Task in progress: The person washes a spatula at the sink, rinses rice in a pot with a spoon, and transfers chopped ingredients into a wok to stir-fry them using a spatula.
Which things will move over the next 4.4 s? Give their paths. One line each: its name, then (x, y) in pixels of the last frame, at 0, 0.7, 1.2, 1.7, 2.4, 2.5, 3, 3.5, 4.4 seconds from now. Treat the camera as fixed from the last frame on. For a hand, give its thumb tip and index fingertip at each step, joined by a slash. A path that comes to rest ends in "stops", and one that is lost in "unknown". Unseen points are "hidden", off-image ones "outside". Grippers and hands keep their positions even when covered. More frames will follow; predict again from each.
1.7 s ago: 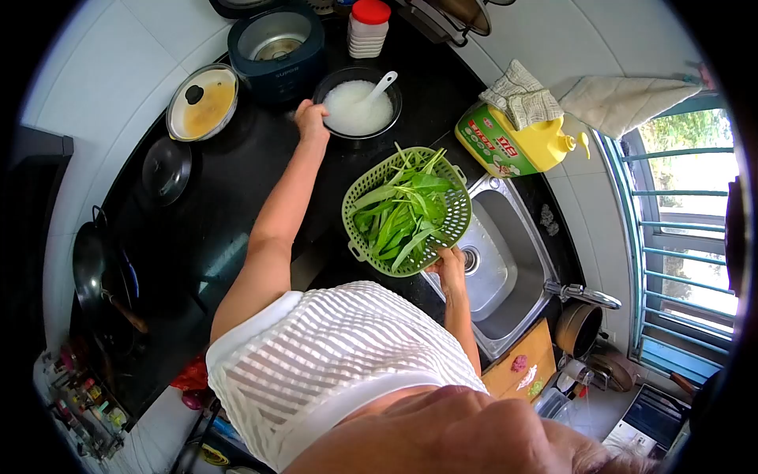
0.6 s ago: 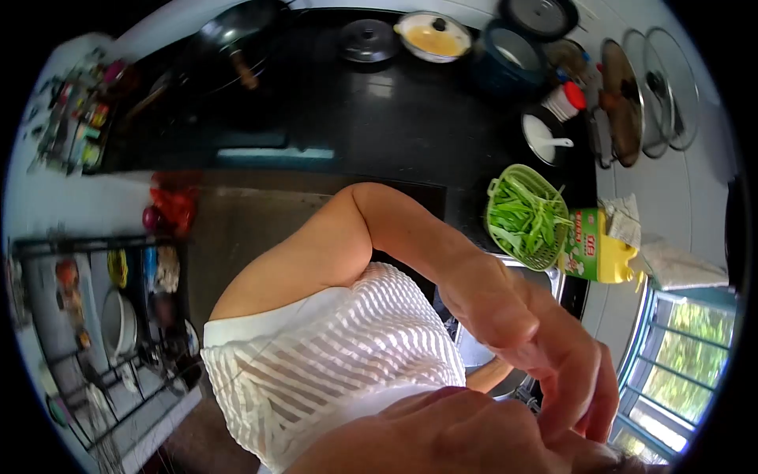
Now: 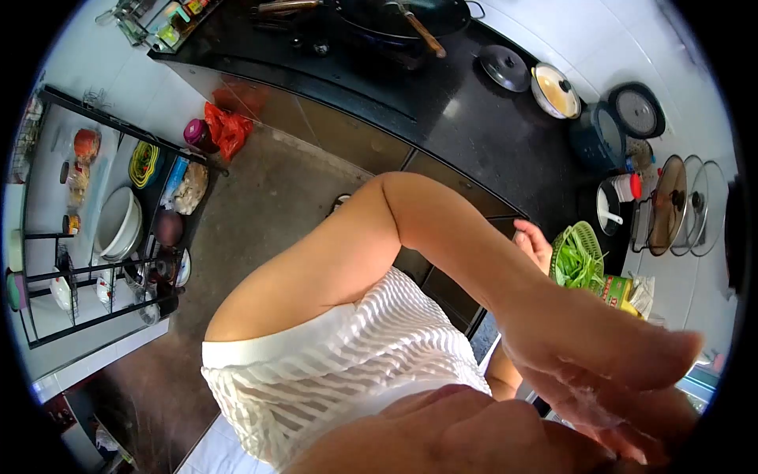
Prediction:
metal spatula with wooden handle: (417, 26) (395, 14) outside outside (428, 7) outside outside outside (438, 6)
left hand: (613, 375)/(605, 454) (230, 121)/(238, 122) (280, 34)/(286, 31) (253, 103)/(257, 101) (245, 116)/(249, 114) (246, 117)/(250, 115) (252, 118)/(256, 116) (252, 117)/(255, 116) (249, 132)/(253, 130)
right hand: (519, 234)/(515, 225) (400, 39)/(388, 27) outside outside outside outside outside outside outside

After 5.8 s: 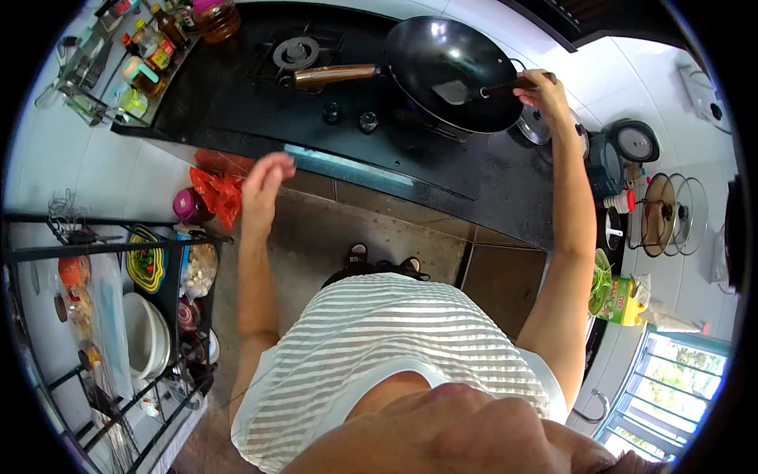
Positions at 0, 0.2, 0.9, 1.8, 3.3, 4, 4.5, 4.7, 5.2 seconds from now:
metal spatula with wooden handle: (488, 91) (466, 84) (475, 91) (515, 117) (473, 69) (466, 114) stops
left hand: (278, 176)/(286, 164) (230, 312)/(318, 257) (259, 434)/(321, 420) (319, 204)/(326, 201) (304, 225)/(309, 223) (422, 257)/(422, 256) (474, 397)/(474, 395) (483, 415)/(482, 413) (509, 442)/(508, 440)
right hand: (527, 71)/(522, 74) (509, 82)/(504, 82) (509, 90)/(507, 90) (590, 196)/(593, 180) (481, 108)/(473, 94) (501, 364)/(507, 358) outside outside outside

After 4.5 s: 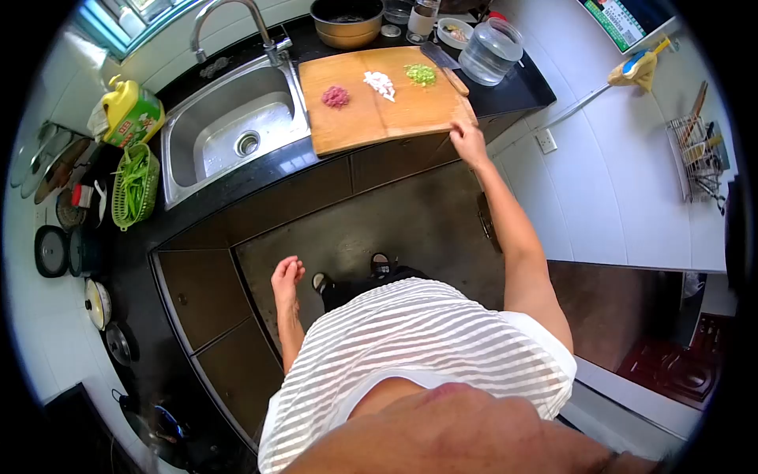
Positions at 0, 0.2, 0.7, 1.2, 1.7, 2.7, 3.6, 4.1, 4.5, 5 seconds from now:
cleaver with wooden handle: (443, 64) (443, 64) (438, 53) (421, 92) (398, 83) (223, 132) (133, 431) (99, 368) (296, 107) (370, 91)
pile of chopped white pork fat: (379, 84) (379, 84) (379, 84) (383, 83) (386, 84) (207, 132) hidden hidden hidden hidden
left hand: (292, 263)/(295, 259) (305, 231)/(308, 226) (330, 125)/(334, 123) (378, 72)/(373, 66) (391, 84)/(380, 66) (221, 125)/(206, 126) (127, 417)/(129, 419) (112, 427)/(110, 426) (103, 361)/(108, 354) (145, 188)/(152, 155)
right hand: (452, 131)/(451, 123) (462, 96)/(464, 84) (450, 74)/(453, 65) (440, 121)/(430, 121) (411, 113)/(401, 116) (274, 144)/(265, 144) (132, 414)/(138, 417) (117, 342)/(121, 341) (325, 138)/(335, 121) (392, 114)/(393, 98)

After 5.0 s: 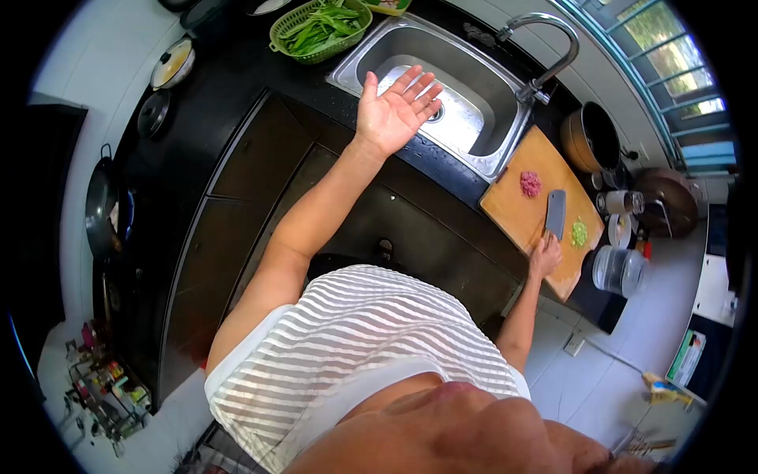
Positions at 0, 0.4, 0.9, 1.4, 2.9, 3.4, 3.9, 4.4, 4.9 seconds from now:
metal spatula with wooden handle: (109, 232) (109, 232) (109, 232) (87, 225) (93, 201) (104, 205) (101, 203) (90, 203) (85, 217)
left hand: (372, 74)/(422, 69) (352, 158)/(354, 146) (116, 394)/(108, 370) (163, 448)/(151, 422) (189, 334)/(189, 328) (193, 335)/(194, 330) (199, 338)/(202, 332) (193, 332)/(196, 326) (193, 335)/(196, 329)
right hand: (540, 240)/(553, 234) (473, 172)/(477, 158) (129, 226)/(106, 234) (78, 232)/(79, 227) (79, 195)/(83, 194) (92, 198)/(96, 198) (88, 200)/(92, 199) (77, 203)/(76, 201) (69, 213)/(72, 211)

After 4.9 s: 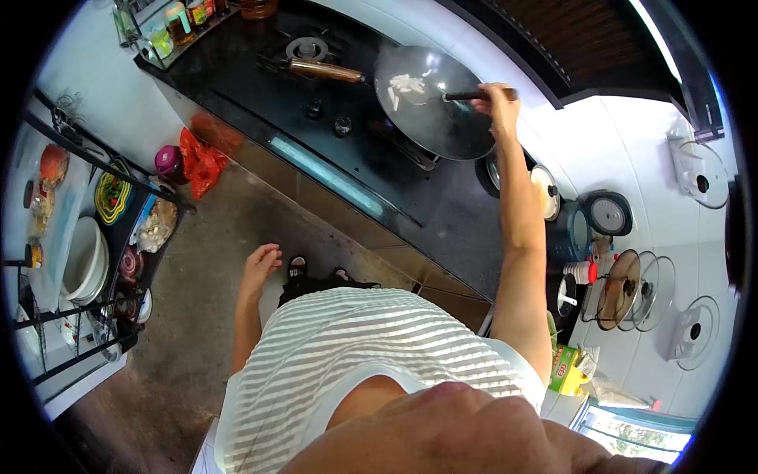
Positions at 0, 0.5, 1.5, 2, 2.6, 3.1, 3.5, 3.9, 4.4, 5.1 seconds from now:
metal spatula with wooden handle: (459, 96) (459, 132) (465, 94) (473, 141) (488, 138) (500, 119) (482, 117) (501, 109) (508, 109) (513, 121)
left hand: (272, 251)/(276, 247) (274, 252)/(277, 247) (274, 267)/(277, 263) (285, 259)/(287, 256) (290, 260)/(292, 257) (283, 267)/(284, 263) (281, 263)/(283, 259) (283, 256)/(285, 252) (281, 252)/(283, 248) (279, 260)/(280, 257)
right hand: (489, 87)/(486, 89) (484, 133)/(483, 134) (497, 70)/(492, 81) (484, 132)/(483, 132) (487, 128)/(481, 116) (502, 80)/(506, 90) (515, 70)/(507, 89) (514, 67)/(509, 86) (522, 65)/(515, 86) (506, 70)/(510, 87)

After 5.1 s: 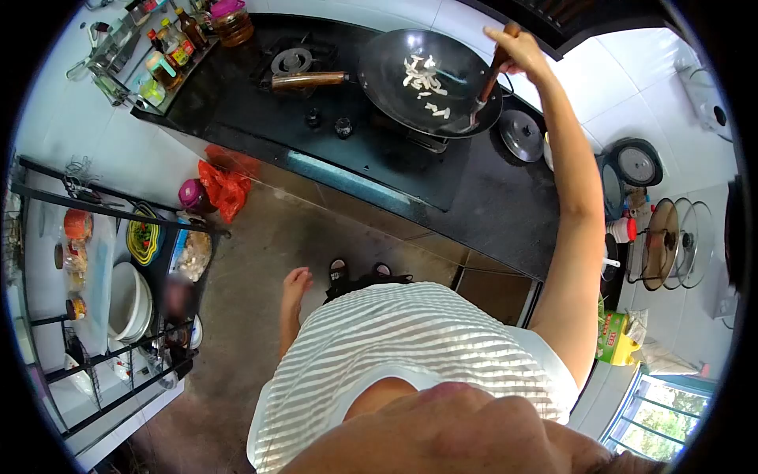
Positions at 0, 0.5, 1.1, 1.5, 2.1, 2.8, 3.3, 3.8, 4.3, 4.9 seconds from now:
metal spatula with wooden handle: (487, 85) (455, 71) (431, 81) (456, 111) (424, 101) (459, 81) (429, 64) (427, 106) (459, 101) hidden
black wok with wooden handle: (430, 83) (430, 83) (430, 83) (430, 83) (426, 83) (422, 77) stops
left hand: (307, 270)/(308, 267) (308, 270)/(310, 266) (315, 266)/(317, 262) (298, 200)/(294, 190) (305, 86)/(308, 65) (307, 108)/(308, 87) (301, 117)/(307, 88) (278, 121)/(276, 92) (252, 182)/(252, 169) (263, 199)/(265, 189)
right hand: (483, 31)/(495, 48) (475, 49)/(478, 56) (447, 98)/(433, 91) (486, 144)/(471, 137) (459, 145)/(442, 131) (480, 47)/(485, 62) (455, 67)/(453, 75) (452, 107)/(450, 112) (449, 96)/(451, 96) (417, 117)/(404, 104)

